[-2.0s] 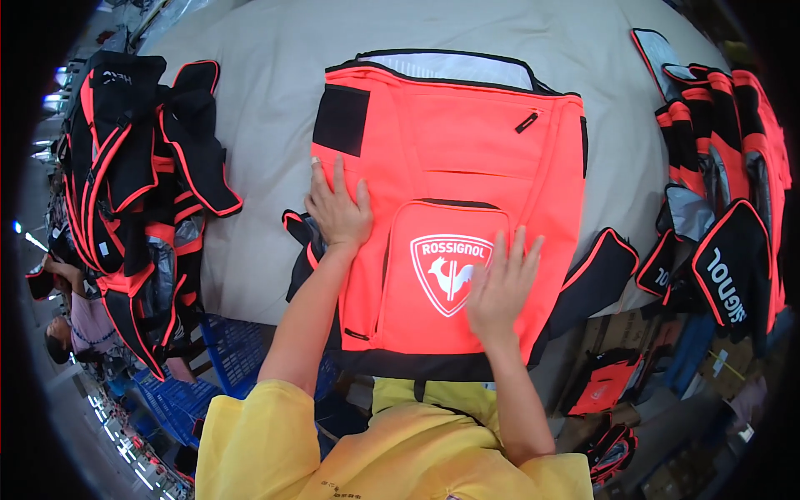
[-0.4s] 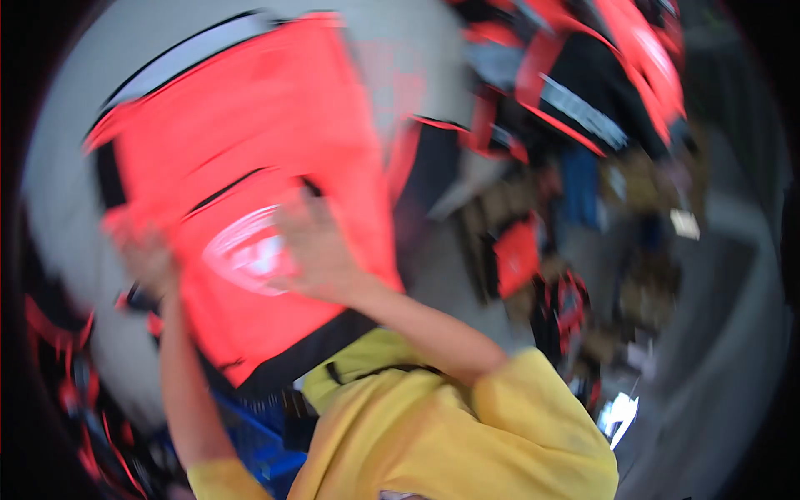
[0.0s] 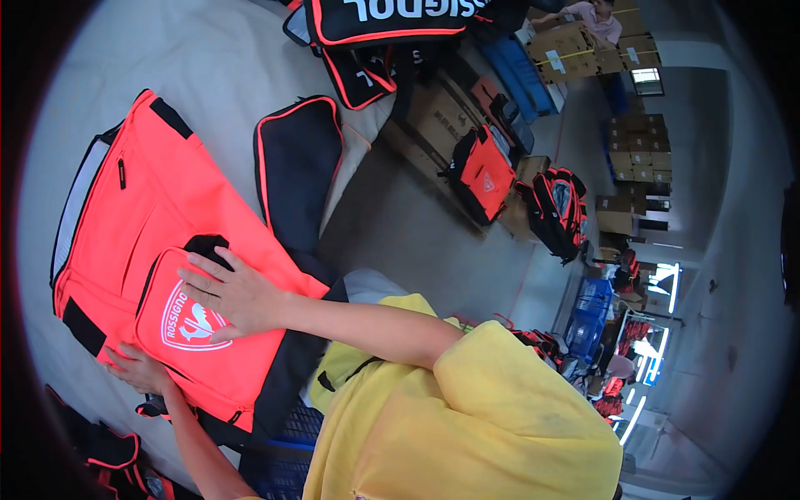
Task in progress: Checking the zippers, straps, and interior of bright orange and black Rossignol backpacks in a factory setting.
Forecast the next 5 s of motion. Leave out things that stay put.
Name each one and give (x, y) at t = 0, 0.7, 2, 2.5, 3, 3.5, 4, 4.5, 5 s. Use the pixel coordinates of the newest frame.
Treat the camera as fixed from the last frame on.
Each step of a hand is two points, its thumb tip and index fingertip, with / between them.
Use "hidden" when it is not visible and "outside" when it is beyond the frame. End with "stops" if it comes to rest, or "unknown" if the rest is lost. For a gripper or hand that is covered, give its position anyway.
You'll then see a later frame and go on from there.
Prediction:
left hand: (120, 344)/(104, 348) (135, 335)/(112, 344) stops
right hand: (217, 344)/(184, 286) (231, 324)/(199, 272) (196, 288)/(177, 250) (190, 262)/(183, 248) (189, 256)/(181, 250) (190, 258)/(181, 252) (205, 309)/(182, 294) stops

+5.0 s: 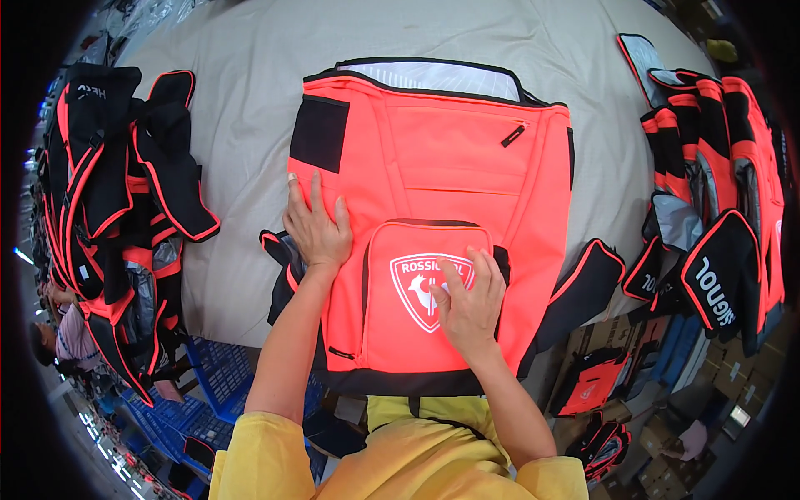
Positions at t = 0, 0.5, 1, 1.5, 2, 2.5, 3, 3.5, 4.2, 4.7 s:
orange and black Rossignol backpack: (432, 226) (432, 226) (432, 226) (432, 226) (432, 226) (432, 226) (432, 226) (435, 224) (547, 123) hidden
right hand: (434, 284)/(447, 259) (434, 283)/(446, 259) (432, 284)/(447, 261) (436, 287)/(449, 269) outside unknown

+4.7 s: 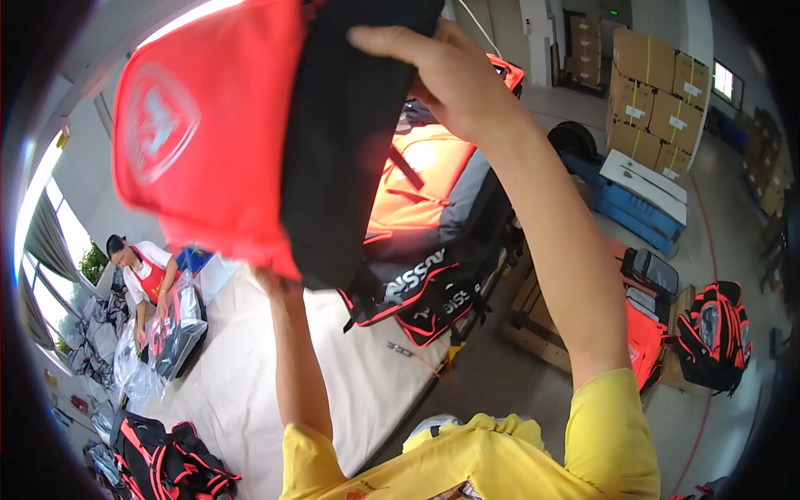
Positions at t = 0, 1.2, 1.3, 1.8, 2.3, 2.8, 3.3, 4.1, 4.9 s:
orange and black Rossignol backpack: (250, 131) (409, 168) stops
orange and black Rossignol backpack: (642, 344) (642, 344) (642, 344) (642, 344) (627, 347) (640, 348) (583, 397) (294, 437) (294, 416)
left hand: (255, 255)/(267, 226) (512, 270)/(504, 266) (505, 284)/(496, 279) (440, 225)/(427, 210) (402, 216)/(390, 186) (554, 342)/(535, 326) (550, 445)/(565, 428) outside (314, 493)/(298, 472)
right hand: (359, 46)/(358, 39) (545, 280)/(534, 289) (572, 329)/(563, 339) (597, 405)/(592, 412) (619, 384)/(614, 387) (657, 367)/(654, 375) (664, 367)/(657, 368) outside (320, 450)/(312, 450)

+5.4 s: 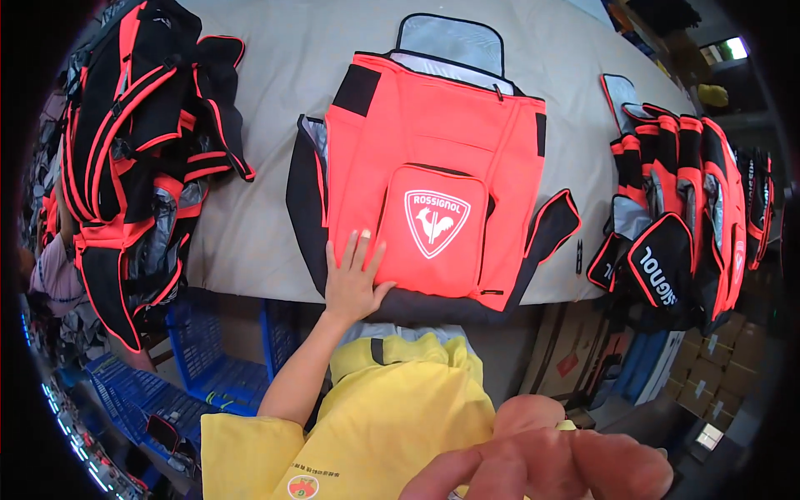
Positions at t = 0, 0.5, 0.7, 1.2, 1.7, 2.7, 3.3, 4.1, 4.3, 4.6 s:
left hand: (392, 284)/(381, 244) (394, 220)/(396, 184) stops
right hand: (599, 419)/(522, 339) (478, 185)/(495, 161) (481, 187)/(491, 162) (482, 187)/(489, 163) (482, 188)/(489, 164) (465, 171)/(485, 151) stops

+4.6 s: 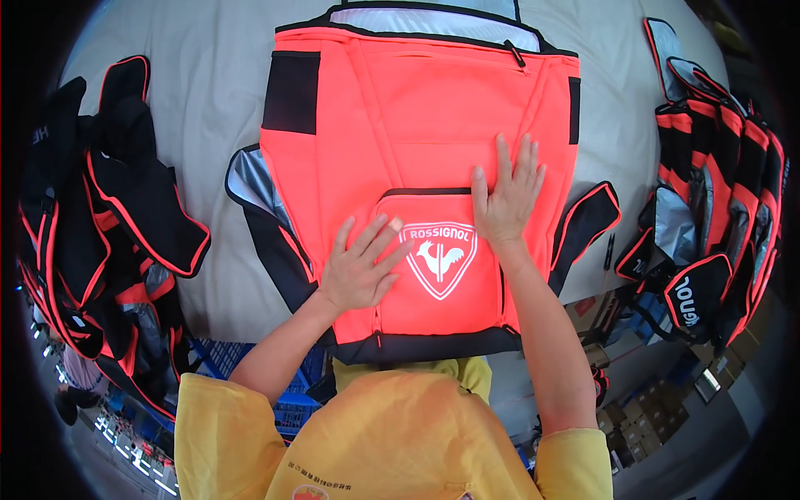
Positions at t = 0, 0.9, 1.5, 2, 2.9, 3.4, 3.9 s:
orange and black Rossignol backpack: (425, 196) (425, 196) (428, 189) (460, 244) hidden (768, 341) hidden
right hand: (475, 171)/(502, 137) (530, 170)/(522, 142) (503, 338)/(494, 332) (440, 310)/(423, 300) unknown

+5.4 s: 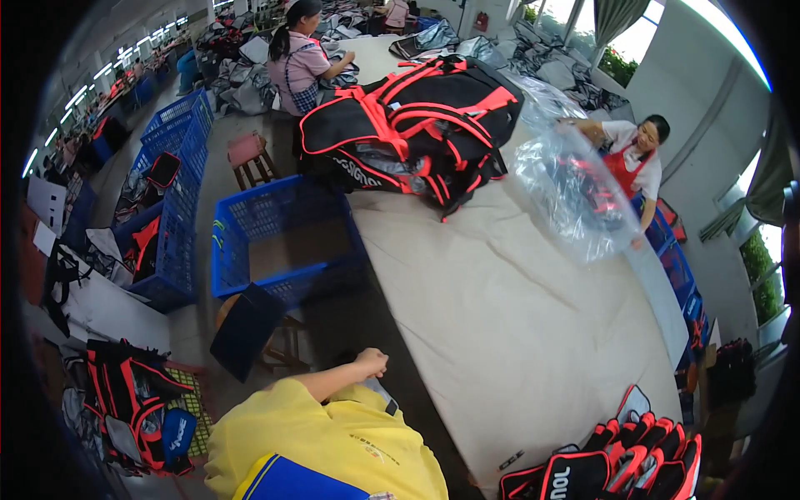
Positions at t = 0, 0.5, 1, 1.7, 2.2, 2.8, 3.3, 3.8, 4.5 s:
orange and black backpack with shoulder straps: (412, 112) (404, 107) (421, 110) (520, 221) (572, 299) (493, 285) (495, 297) (475, 314) (491, 324)
left hand: (387, 356)/(386, 366) (408, 147)/(410, 155) (436, 90)/(435, 103) (654, 90)/(651, 105) (520, 114)/(518, 132) (427, 293)/(444, 273) (416, 309)/(447, 287) (380, 323)/(408, 318) (419, 335)/(440, 314)
right hand: (535, 449)/(535, 443) (443, 461)/(442, 462) (430, 452)/(429, 452) (483, 389)/(490, 386) (491, 406)/(519, 414) (314, 188)/(322, 145) (322, 287)/(322, 241) (423, 357)/(453, 352) (427, 344)/(457, 343)

